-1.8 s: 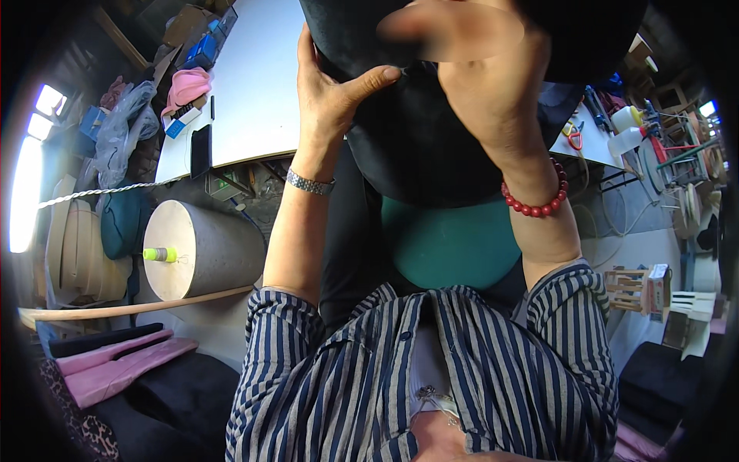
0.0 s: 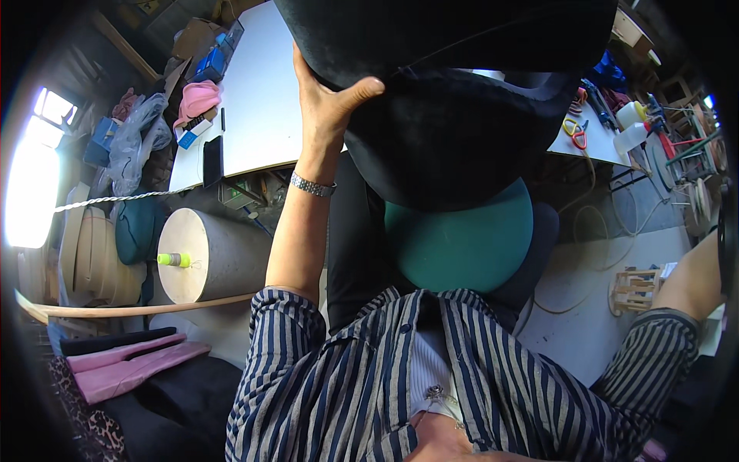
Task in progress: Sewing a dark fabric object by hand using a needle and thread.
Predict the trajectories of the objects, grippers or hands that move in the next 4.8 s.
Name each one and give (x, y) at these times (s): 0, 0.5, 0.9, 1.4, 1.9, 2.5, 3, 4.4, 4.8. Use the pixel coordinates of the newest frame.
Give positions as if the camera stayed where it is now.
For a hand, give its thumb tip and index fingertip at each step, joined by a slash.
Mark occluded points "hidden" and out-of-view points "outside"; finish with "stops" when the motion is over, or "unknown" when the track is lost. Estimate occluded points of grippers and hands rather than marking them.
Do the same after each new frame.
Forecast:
black velvet upholstered chair shell: (450, 81) (443, 88) (437, 93) (430, 96) (420, 92) (407, 79) stops
sewing needle with dark thread: hidden hidden hidden hidden (432, 132) (388, 87) (389, 91) stops
left hand: (387, 91)/(310, 36) (386, 83)/(312, 37) (383, 84)/(308, 38) (371, 82)/(308, 40) (361, 71)/(309, 43) (360, 71)/(309, 44) (363, 75)/(316, 47) (374, 86)/(305, 43) (377, 85)/(306, 41)

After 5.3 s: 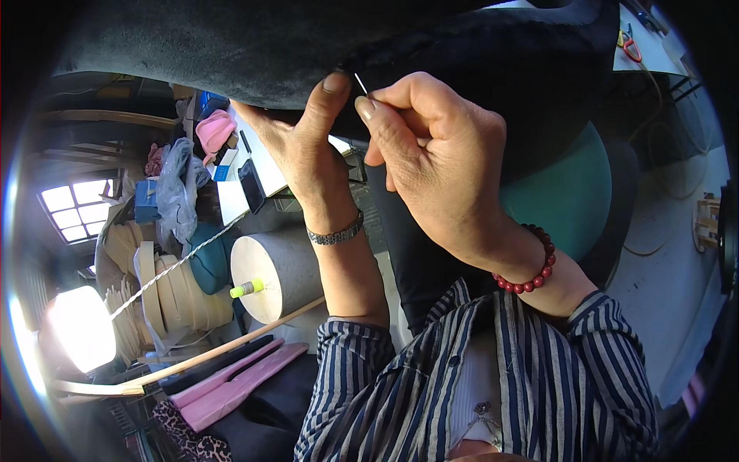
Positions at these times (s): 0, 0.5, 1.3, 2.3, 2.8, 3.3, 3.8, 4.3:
black velvet upholstered chair shell: (393, 52) (391, 56) (385, 57) (387, 63) (403, 87) (389, 90) (380, 73) (385, 63)
sewing needle with dark thread: (361, 84) (362, 99) (368, 95) (358, 91) (361, 84) hidden hidden hidden
left hand: (346, 83)/(256, 61) (347, 84)/(251, 63) (362, 113)/(222, 89) (364, 103)/(218, 92) (348, 91)/(220, 85) (328, 84)/(218, 92) (320, 79)/(219, 90) (337, 75)/(229, 82)
right hand: (362, 105)/(370, 113) (365, 126)/(381, 138) (422, 67)/(435, 52) (411, 69)/(415, 48) (421, 70)/(436, 74) (386, 81)/(397, 63) (357, 90)/(354, 60) (354, 93)/(331, 61)

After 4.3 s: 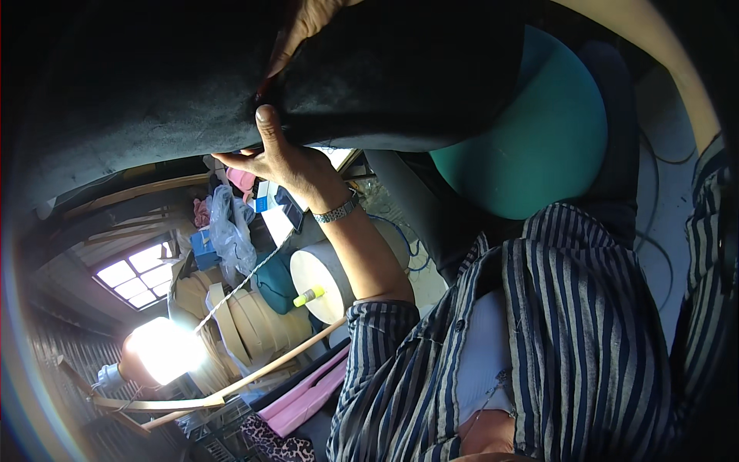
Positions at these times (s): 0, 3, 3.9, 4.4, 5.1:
black velvet upholstered chair shell: (312, 75) (287, 75) (292, 89) stops
left hand: (268, 108)/(211, 142) (266, 110)/(188, 163) (295, 159)/(292, 162) (316, 192)/(311, 201) (351, 198)/(339, 186)

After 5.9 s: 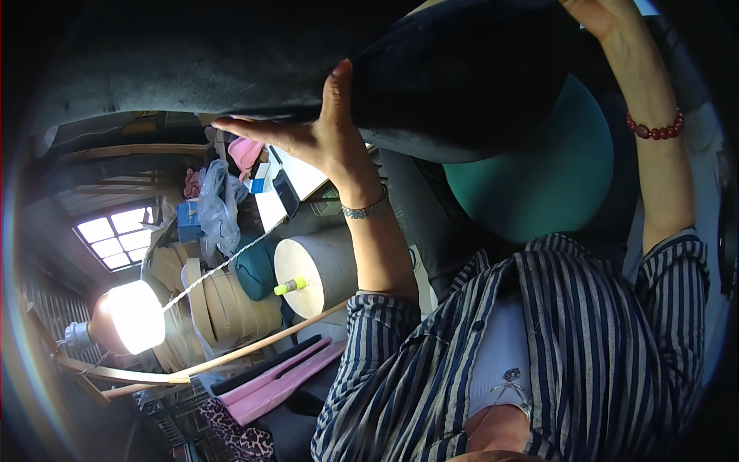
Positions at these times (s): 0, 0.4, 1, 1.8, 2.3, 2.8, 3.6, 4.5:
black velvet upholstered chair shell: (358, 64) (364, 56) (370, 53) (358, 62) (345, 71) (360, 68) (371, 65) (356, 43)
sewing needle with dark thread: hidden hidden hidden (539, 70) (510, 127) (403, 116) (393, 98) (383, 87)
left hand: (347, 71)/(211, 120) (345, 64)/(215, 101) (314, 74)/(225, 100) (358, 76)/(343, 68) (328, 129)/(323, 130) (302, 137)/(297, 131) (397, 220)/(397, 190) (248, 112)/(235, 84)

